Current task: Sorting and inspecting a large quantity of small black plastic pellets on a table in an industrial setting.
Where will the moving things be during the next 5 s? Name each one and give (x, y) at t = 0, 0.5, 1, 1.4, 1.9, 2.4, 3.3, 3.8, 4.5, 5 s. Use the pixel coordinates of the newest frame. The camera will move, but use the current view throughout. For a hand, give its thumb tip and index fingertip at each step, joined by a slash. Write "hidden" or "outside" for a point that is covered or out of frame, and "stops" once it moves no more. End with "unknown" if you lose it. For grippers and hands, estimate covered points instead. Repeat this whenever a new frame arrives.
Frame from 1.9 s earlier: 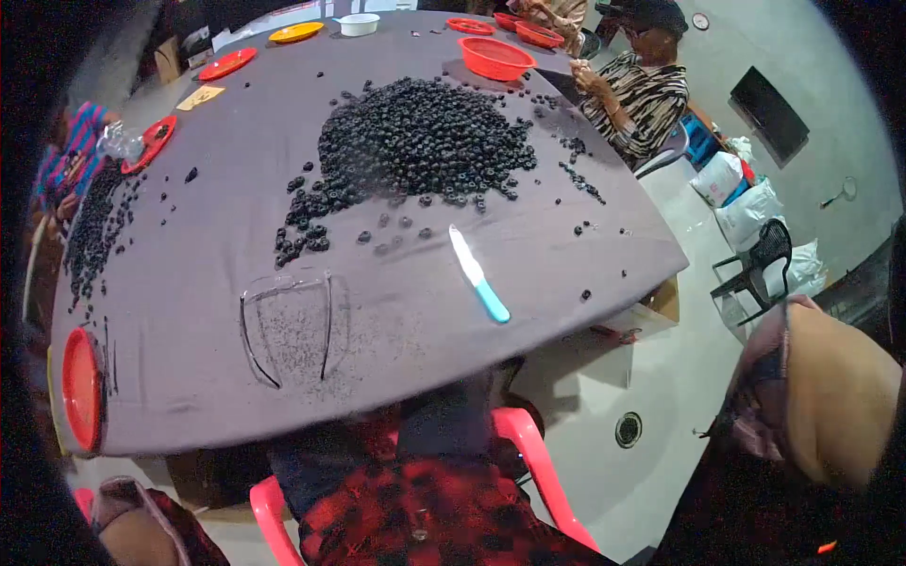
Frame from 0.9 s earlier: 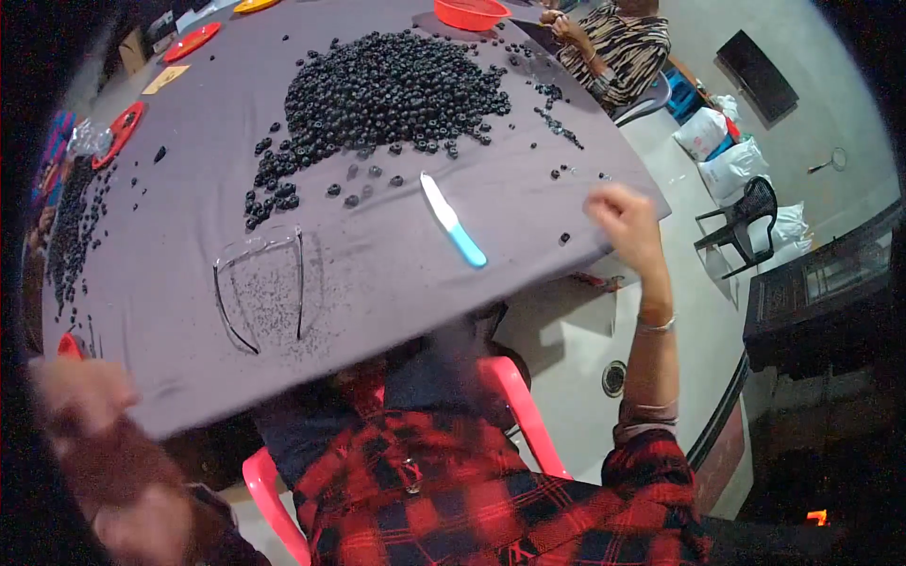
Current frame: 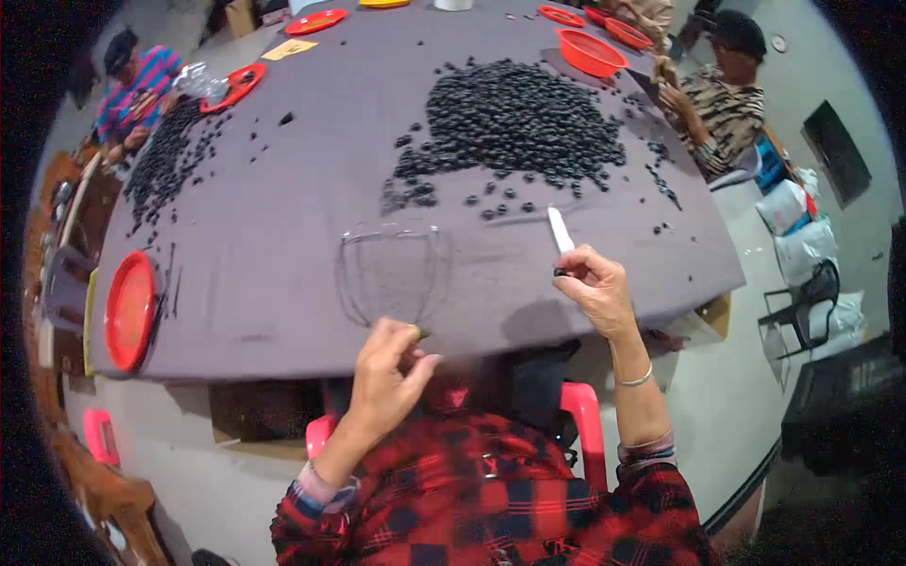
black pellet: (559, 272) (485, 243) (477, 212) (393, 171) (309, 136) stops
small black pellet: (665, 225) (665, 225) (665, 225) (665, 225) (665, 225) (665, 225) (666, 228) (561, 193) (356, 190) (243, 205)
left hand: (433, 358)/(417, 343) (423, 352)/(407, 342) (391, 339)/(379, 334) (356, 340)/(347, 330) (318, 330)/(306, 315) (303, 340)/(289, 328) (314, 333)/(308, 330) (344, 329)/(340, 329) (355, 321)/(343, 325) (344, 323)/(340, 317)
right hand: (556, 280)/(558, 268) (486, 255)/(486, 244) (468, 220)/(468, 215) (398, 160)/(407, 142) (698, 288)/(701, 288) (679, 268)/(683, 273) (667, 239)/(668, 240) (576, 198)/(574, 203) (371, 136)/(383, 142) (607, 251)/(612, 250)

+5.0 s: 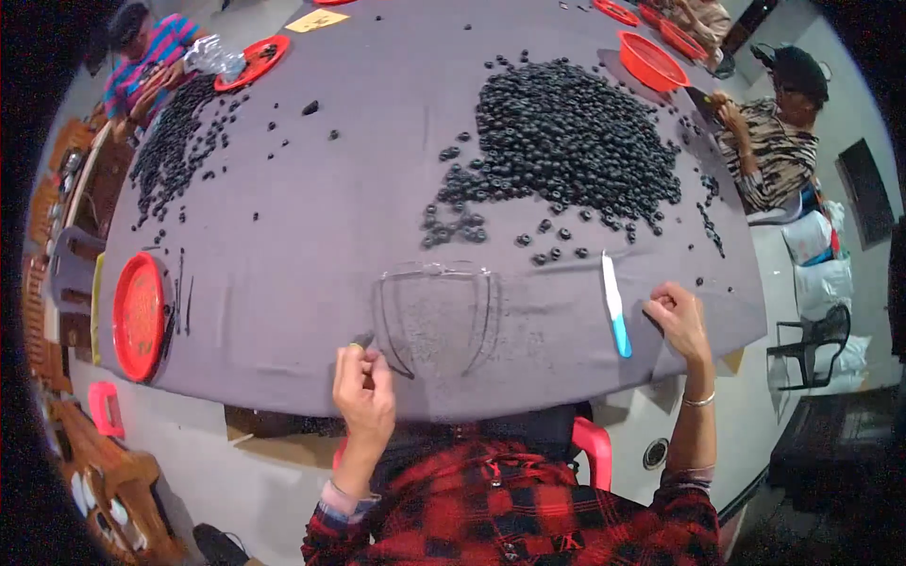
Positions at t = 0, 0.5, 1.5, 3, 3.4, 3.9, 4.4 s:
clear eyeglasses with dark arms: (437, 291) (437, 291) (457, 329) hidden hidden hidden hidden
left hand: (379, 360)/(375, 355) (407, 346)/(376, 324) (401, 332)/(395, 321) unknown
right hand: (652, 303)/(657, 301) (611, 309)/(626, 302) (534, 326)/(531, 319) outside outside outside outside

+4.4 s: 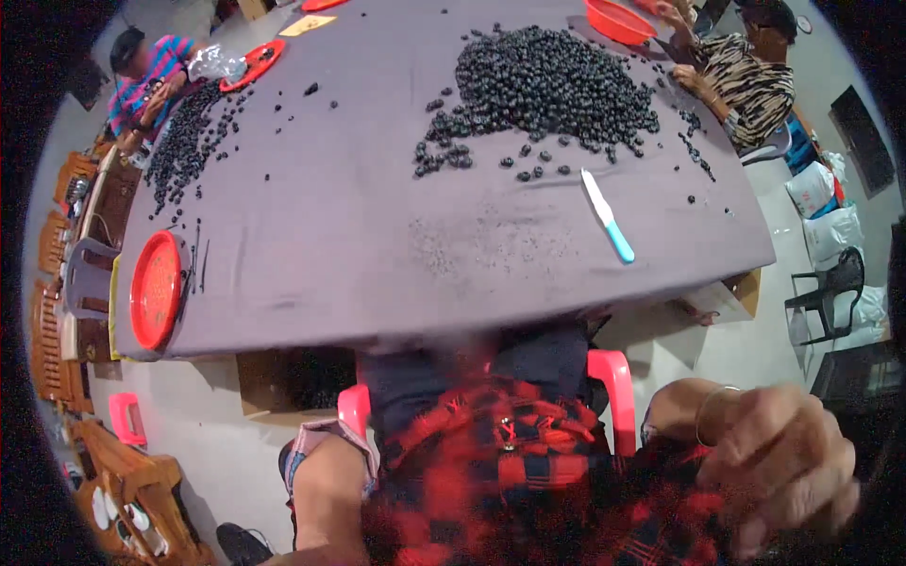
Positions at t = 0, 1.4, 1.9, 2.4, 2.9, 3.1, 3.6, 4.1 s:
knife with light blue handle: (607, 218) (607, 218) (607, 218) (607, 218) (599, 216) (604, 215) (601, 244) (535, 270)
bunch of black pellets: hidden (460, 123) (444, 170) (442, 204) (431, 206) stops
black pellet: hidden hidden hidden hidden hidden hidden (403, 258) (436, 265)
right hand: (770, 526)/(754, 523) (464, 125)/(461, 103) (441, 181)/(437, 150) (439, 230)/(434, 201) (599, 207)/(618, 200) (582, 202)/(601, 200) (588, 239)/(590, 244) (522, 271)/(523, 266)

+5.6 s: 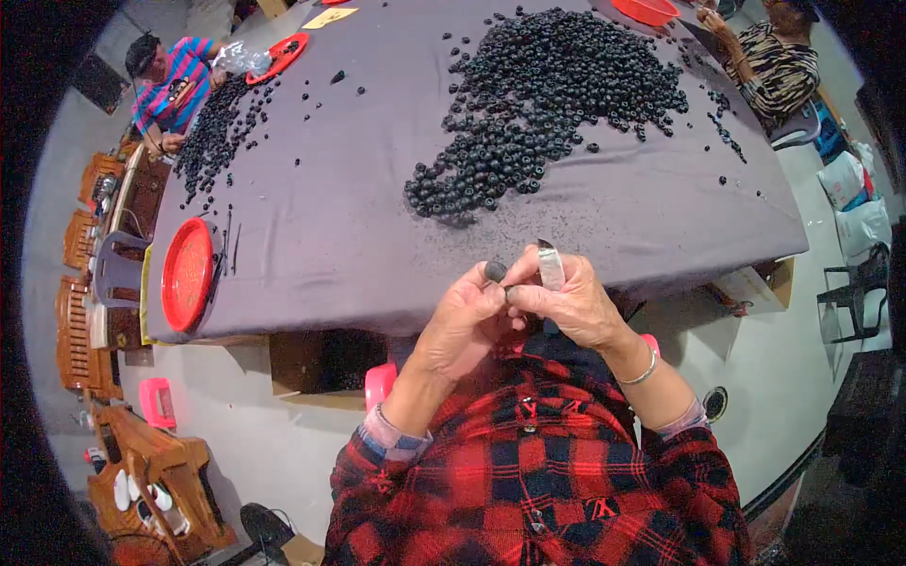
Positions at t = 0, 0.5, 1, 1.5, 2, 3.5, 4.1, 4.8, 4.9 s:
knife with light blue handle: (553, 275) (535, 285) (534, 288) (531, 287) (548, 264) (520, 234) (546, 291) (535, 296) (536, 292)
black pellet: (508, 291) (481, 278) (482, 277) (484, 278) (489, 281) (338, 235) stops
black pellet: hidden hidden hidden hidden hidden (480, 244) (495, 299) (497, 310) (496, 309)
left hand: (504, 289)/(506, 271) (473, 275)/(475, 266) (472, 275)/(473, 268) (469, 273)/(472, 264) (479, 275)/(478, 269) (459, 251)/(461, 234) (481, 302)/(481, 288) (484, 314)/(491, 289) (486, 310)/(494, 289)
right hand: (512, 292)/(510, 290) (514, 290)/(508, 274) (509, 298)/(503, 272) (507, 292)/(499, 274) (525, 266)/(525, 242) (481, 253)/(485, 239) (497, 324)/(504, 296) (492, 329)/(497, 307) (492, 326)/(497, 311)

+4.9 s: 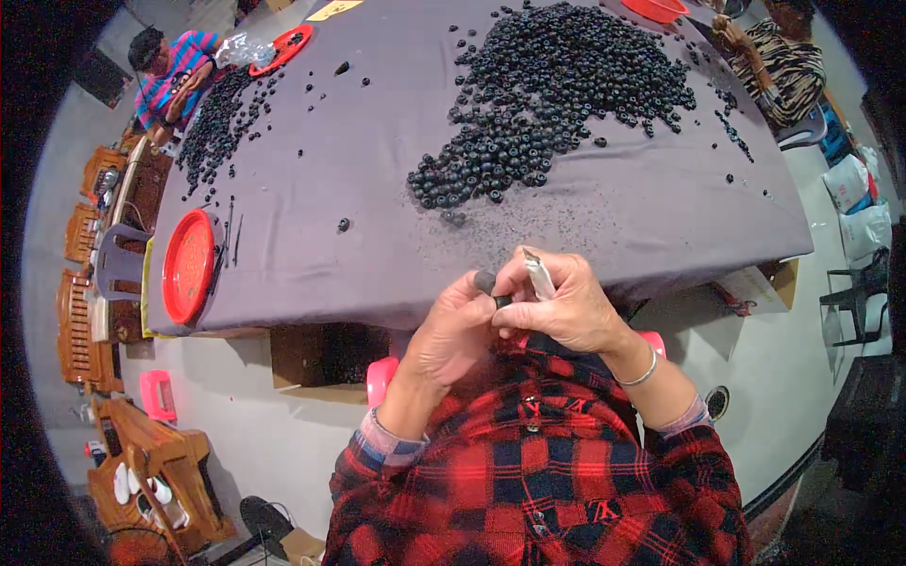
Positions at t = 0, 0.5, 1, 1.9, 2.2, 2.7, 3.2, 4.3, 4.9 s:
knife with light blue handle: (544, 284) (545, 259) (531, 288) (530, 286) (534, 286) (544, 267) (526, 215) (537, 263) (545, 287)
black pellet: (503, 301) (483, 284) (476, 279) (478, 280) (484, 280) (492, 281) hidden (342, 214) (342, 214)
black pellet: hidden hidden hidden hidden hidden hidden hidden (491, 273) (496, 294)
left hand: (492, 302)/(501, 281) (475, 281)/(481, 270) (462, 277)/(469, 266) (463, 276)/(469, 269) (473, 273)/(477, 264) (481, 280)/(484, 269) (397, 250)/(394, 248) (477, 268)/(487, 244) (485, 291)/(494, 255)
right hand: (498, 318)/(503, 304) (529, 259)/(517, 252) (504, 298)/(500, 277) (505, 292)/(499, 273) (503, 277)/(499, 264) (516, 274)/(514, 257) (505, 218)/(515, 217) (493, 284)/(491, 267) (500, 308)/(495, 289)

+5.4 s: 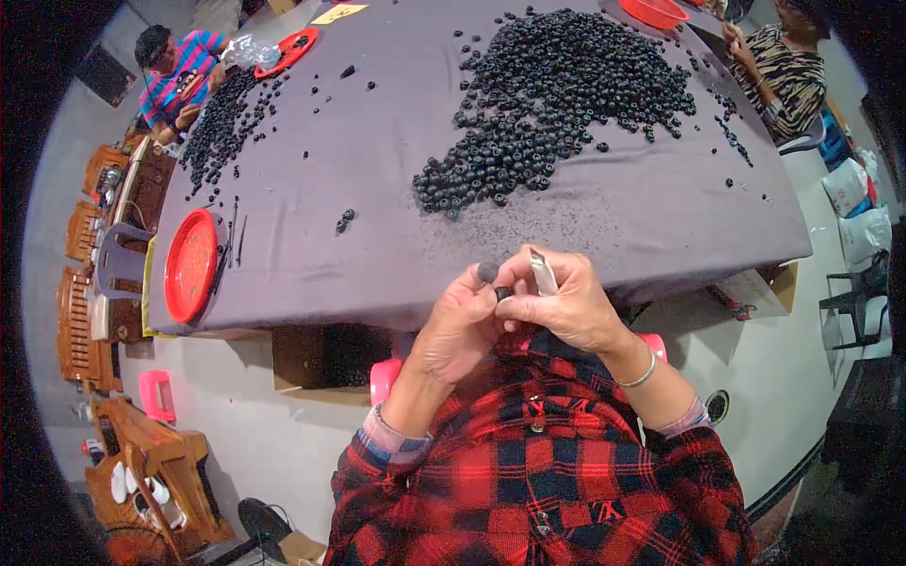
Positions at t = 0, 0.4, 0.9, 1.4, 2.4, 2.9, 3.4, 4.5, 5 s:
knife with light blue handle: (546, 280) (547, 274) (538, 287) (538, 286) (535, 284) (541, 281) (514, 216) (543, 281) (550, 285)
black pellet: (504, 293) (503, 293) (478, 278) (482, 276) (485, 276) (500, 284) hidden (356, 221) (356, 221)
left hand: (493, 294)/(505, 272) (489, 291)/(501, 271) (466, 276)/(467, 267) (470, 277)/(470, 269) (479, 277)/(481, 267) (492, 282)/(493, 272) (381, 237)/(377, 238) (497, 284)/(498, 266) (493, 293)/(501, 277)
right hand: (502, 304)/(504, 293) (510, 275)/(500, 276) (513, 294)/(505, 270) (513, 294)/(505, 271) (506, 286)/(495, 272) (514, 286)/(509, 271) (487, 214)/(491, 212) (514, 299)/(506, 277) (511, 302)/(507, 295)

